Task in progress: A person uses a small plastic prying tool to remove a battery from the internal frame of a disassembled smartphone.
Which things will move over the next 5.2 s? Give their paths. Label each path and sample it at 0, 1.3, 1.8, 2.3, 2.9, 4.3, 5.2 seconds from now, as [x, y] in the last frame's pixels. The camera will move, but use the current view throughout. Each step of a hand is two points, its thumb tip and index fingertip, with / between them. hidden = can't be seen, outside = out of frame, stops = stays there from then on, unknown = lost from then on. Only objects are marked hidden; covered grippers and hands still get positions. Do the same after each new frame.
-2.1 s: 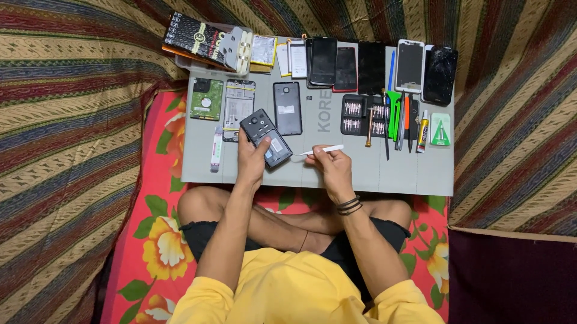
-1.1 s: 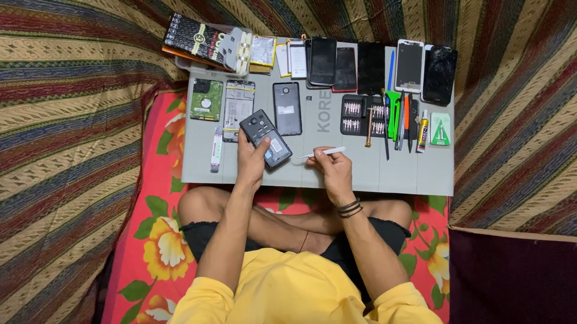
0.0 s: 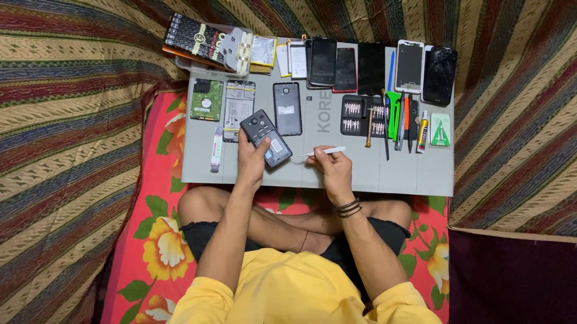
silver metal tweezers: [324, 152] [327, 146] [316, 133] stops
right hand: [318, 151]/[316, 149] [324, 145]/[322, 142] [309, 135]/[306, 130] stops

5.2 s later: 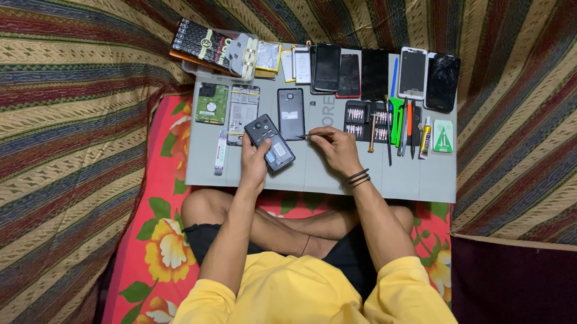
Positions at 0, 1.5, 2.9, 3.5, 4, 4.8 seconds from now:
silver metal tweezers: [318, 136] [318, 154] stops
left hand: [267, 140]/[252, 126] [280, 137]/[247, 129] [275, 137]/[245, 129] stops
right hand: [314, 137]/[310, 133] [311, 155]/[309, 153] [312, 156]/[311, 155] [310, 156]/[309, 154] [310, 155]/[309, 153] [315, 154]/[314, 152]

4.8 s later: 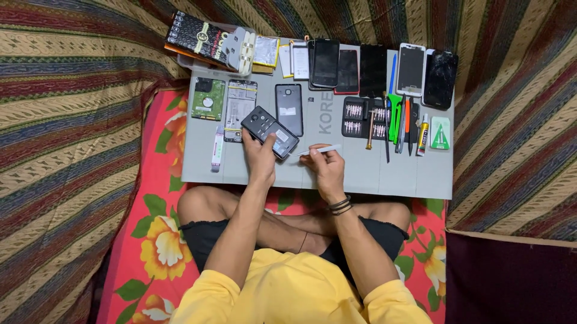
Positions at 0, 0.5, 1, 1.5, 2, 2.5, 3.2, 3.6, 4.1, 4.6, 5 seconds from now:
black smartphone with back cover removed: [270, 132] [275, 132] [293, 133] [297, 154] [266, 130] stops
silver metal tweezers: [320, 150] [329, 150] [336, 135] [332, 130] [329, 127] [320, 126] [306, 132] stops
left hand: [271, 135]/[244, 126] [261, 127]/[254, 119] [262, 132]/[266, 132] [288, 160]/[286, 145] [263, 140]/[257, 131] stops
right hand: [313, 150]/[312, 148] [322, 146]/[323, 140] [321, 134]/[332, 122] [315, 131]/[321, 119] [332, 122]/[321, 120] [313, 130]/[309, 123] [304, 135]/[299, 129] [308, 129]/[303, 124] [308, 132]/[303, 126] stops

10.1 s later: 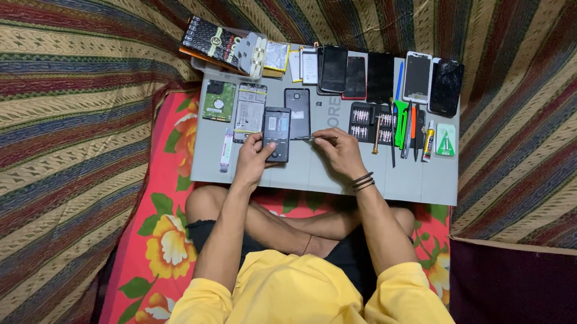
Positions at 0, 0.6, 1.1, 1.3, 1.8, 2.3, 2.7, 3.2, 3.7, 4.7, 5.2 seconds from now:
right hand: [316, 140]/[313, 135] [317, 139]/[312, 134] [316, 139]/[311, 134] [318, 138]/[313, 133] [313, 141]/[308, 137] [315, 139]/[310, 135] [314, 141]/[310, 136] [314, 141]/[309, 137] [314, 141]/[310, 137] [318, 129]/[315, 126] [315, 128]/[313, 125]

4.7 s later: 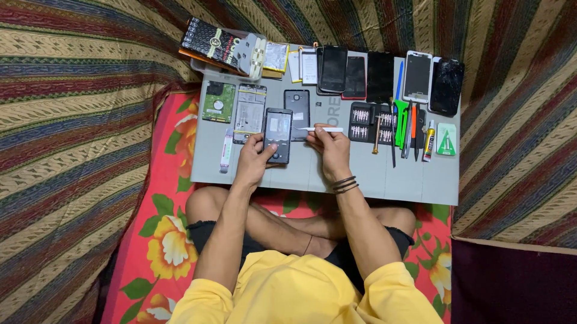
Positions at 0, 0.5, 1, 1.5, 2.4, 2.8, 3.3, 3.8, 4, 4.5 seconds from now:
silver metal tweezers: [321, 129] [320, 128] [320, 128] [317, 136] [313, 139] [313, 138] [319, 129] stops
right hand: [318, 129]/[315, 126] [316, 129]/[314, 126] [316, 128]/[314, 125] [315, 138]/[312, 134] [312, 141]/[307, 136] [312, 141]/[307, 136] [316, 129]/[313, 127] stops

